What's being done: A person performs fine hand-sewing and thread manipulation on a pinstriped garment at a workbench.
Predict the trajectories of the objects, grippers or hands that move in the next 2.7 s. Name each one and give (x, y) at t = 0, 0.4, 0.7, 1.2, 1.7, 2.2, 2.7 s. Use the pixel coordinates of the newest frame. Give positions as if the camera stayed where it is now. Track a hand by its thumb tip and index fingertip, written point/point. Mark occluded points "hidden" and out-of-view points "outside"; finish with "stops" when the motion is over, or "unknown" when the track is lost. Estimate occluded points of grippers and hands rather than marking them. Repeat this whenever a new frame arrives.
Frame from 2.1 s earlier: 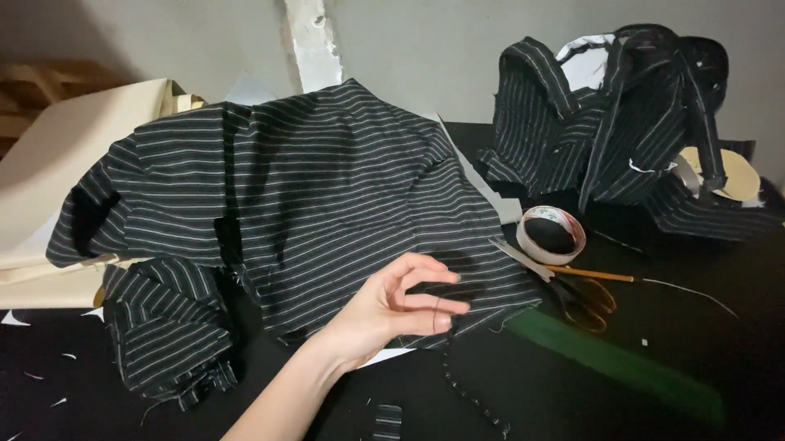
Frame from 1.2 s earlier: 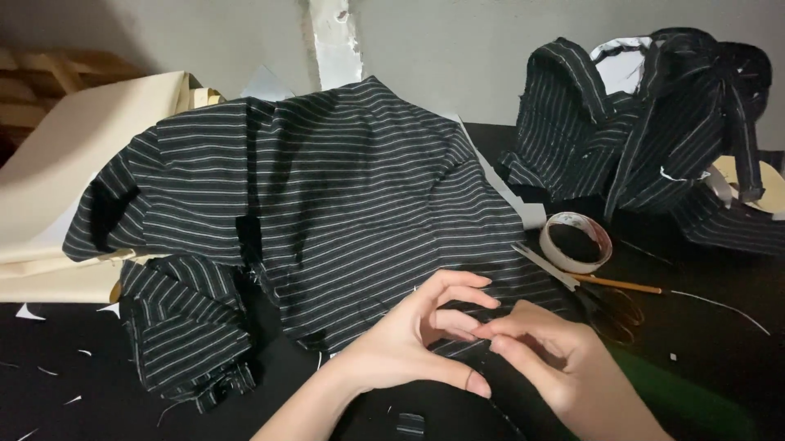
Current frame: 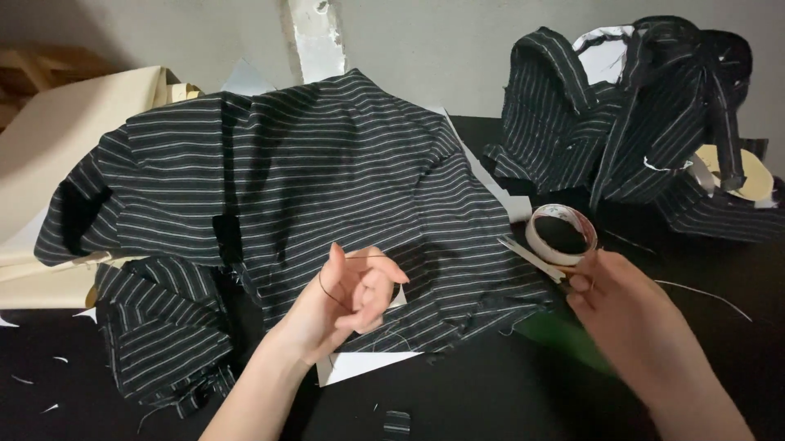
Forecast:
thin dark fabric trimming: (469, 318) (474, 307) (480, 299) (480, 299) (452, 307) (504, 247) hidden
black sewing thread: (343, 263) (402, 288) hidden hidden hidden hidden (414, 282)
left hand: (343, 247)/(405, 285) (407, 276)/(425, 311) (451, 375)/(428, 354) (437, 359)/(401, 335) (432, 342)/(388, 332) (430, 343)/(400, 345) (414, 278)/(415, 312)
right hand: (597, 252)/(584, 259) (616, 260)/(596, 257) (626, 269)/(610, 265) (531, 308)/(529, 299) (468, 309)/(471, 309) (532, 267)/(529, 259) (626, 292)/(606, 275)

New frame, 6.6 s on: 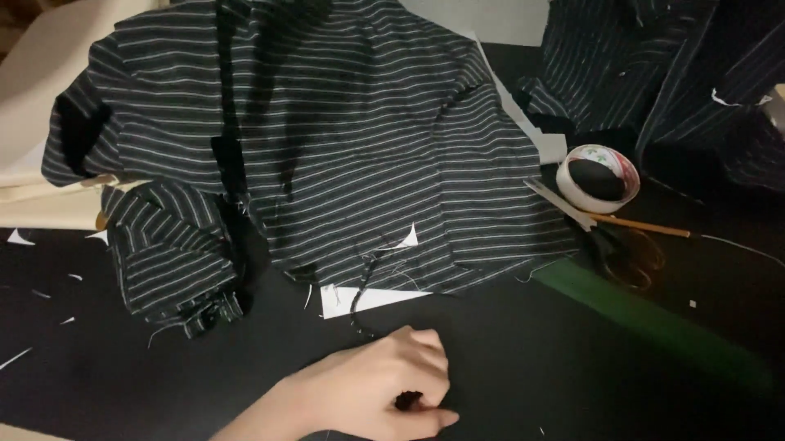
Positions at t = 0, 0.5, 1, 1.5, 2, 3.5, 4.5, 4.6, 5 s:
thin dark fabric trimming: (357, 300) (369, 283) stops
pinstriped fabric strip: hidden (385, 426) (411, 374) (410, 364) (397, 390) (401, 385) (411, 366) stops
left hand: (459, 424)/(399, 412) (473, 392)/(452, 388) (497, 301)/(506, 325) (481, 276)/(486, 307) (490, 350)/(469, 345) (484, 314)/(473, 319) (485, 297)/(482, 313) stops

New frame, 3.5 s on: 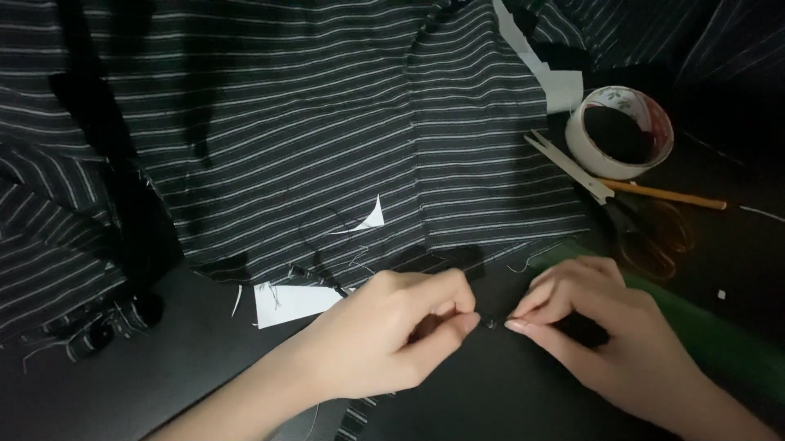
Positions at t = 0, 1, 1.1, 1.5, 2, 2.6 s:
pinstriped fabric strip: (357, 416) (368, 398) (367, 398) (364, 398) (364, 403) (359, 409)
left hand: (470, 321)/(454, 330) (472, 299)/(466, 320) (474, 298)/(471, 320) (479, 304)/(475, 323) (483, 319)/(484, 334) (484, 335)/(488, 344)
right hand: (517, 331)/(526, 335) (535, 353)/(549, 354) (534, 360)/(541, 353) (492, 358)/(492, 327) (497, 331)/(482, 336) (513, 308)/(488, 322)

